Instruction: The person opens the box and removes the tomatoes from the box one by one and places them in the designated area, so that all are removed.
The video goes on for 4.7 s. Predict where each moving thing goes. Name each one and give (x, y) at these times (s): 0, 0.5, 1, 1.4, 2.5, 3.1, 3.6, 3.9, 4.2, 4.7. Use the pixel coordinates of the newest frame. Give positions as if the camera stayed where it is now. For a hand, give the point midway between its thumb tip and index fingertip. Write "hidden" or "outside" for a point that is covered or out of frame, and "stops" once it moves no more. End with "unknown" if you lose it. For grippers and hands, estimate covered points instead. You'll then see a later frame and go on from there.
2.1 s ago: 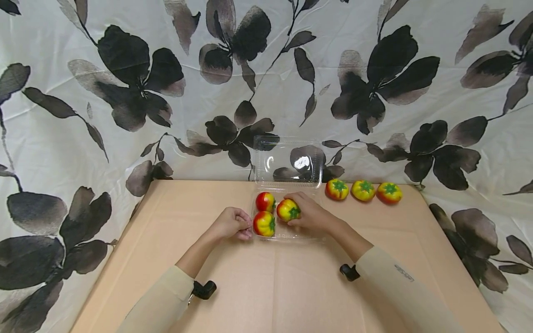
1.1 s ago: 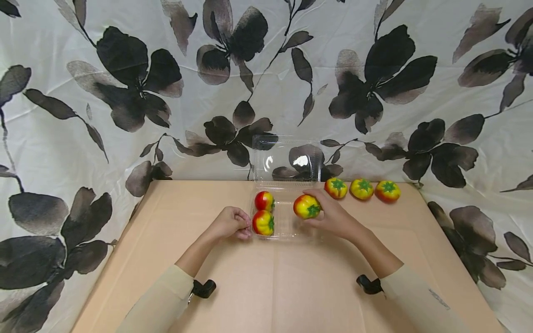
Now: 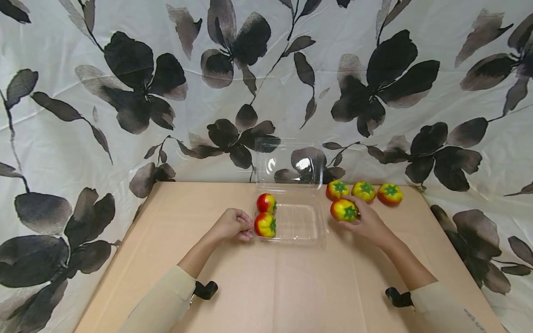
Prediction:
right hand: (341, 210) (343, 211) (342, 212) (341, 212) (341, 213) (340, 214) (344, 213) (348, 213) (353, 210) (343, 206)

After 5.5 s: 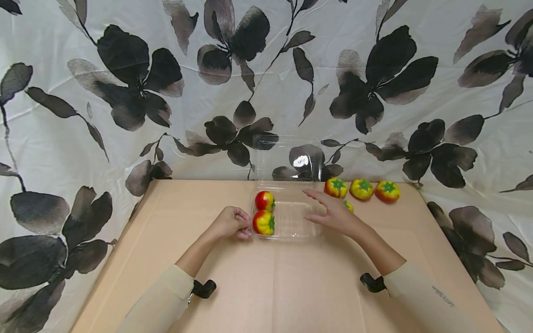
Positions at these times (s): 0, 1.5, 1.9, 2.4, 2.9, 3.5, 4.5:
right hand: (303, 205) (262, 222) (257, 223) (256, 222) (256, 221) (258, 221) (263, 220)

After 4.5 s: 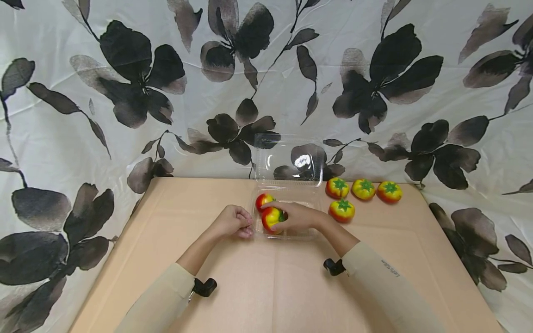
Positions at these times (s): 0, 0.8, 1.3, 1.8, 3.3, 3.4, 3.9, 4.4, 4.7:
red and yellow tomato: (273, 219) (279, 220) (283, 217) (292, 216) (352, 205) (356, 205) (370, 205) (374, 208) (373, 210)
right hand: (265, 219) (270, 222) (275, 219) (287, 217) (349, 205) (352, 205) (364, 204) (368, 208) (368, 210)

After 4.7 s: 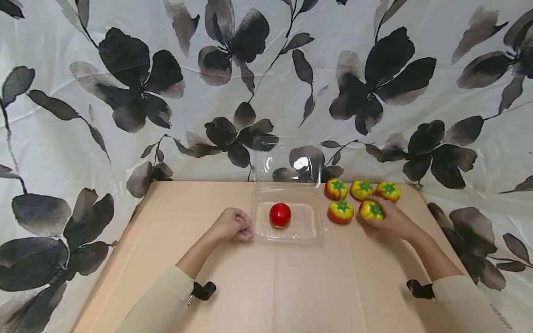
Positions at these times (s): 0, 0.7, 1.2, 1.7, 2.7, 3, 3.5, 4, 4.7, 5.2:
right hand: (367, 210) (371, 212) (370, 211) (368, 211) (369, 210) (370, 209) (375, 203) (354, 200) (315, 206) (288, 210)

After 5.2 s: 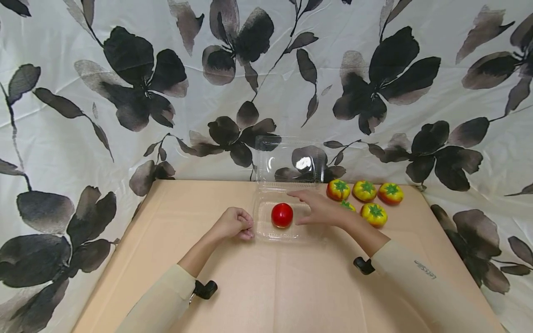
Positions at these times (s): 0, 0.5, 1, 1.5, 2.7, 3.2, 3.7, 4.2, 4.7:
red and yellow tomato: (282, 216) (282, 216) (280, 215) (281, 216) (286, 213) (295, 206) (311, 204) (333, 206) (364, 207)
right hand: (291, 210) (274, 215) (272, 221) (275, 222) (279, 217) (289, 210) (305, 208) (328, 207) (361, 206)

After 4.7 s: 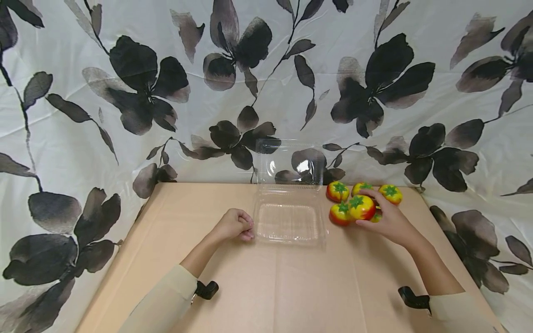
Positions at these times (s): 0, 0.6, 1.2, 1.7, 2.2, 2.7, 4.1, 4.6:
red and yellow tomato: (361, 208) (387, 209) (402, 211) (405, 213) (404, 215) stops
right hand: (359, 207) (386, 208) (403, 209) (407, 212) (407, 214) (406, 216) stops

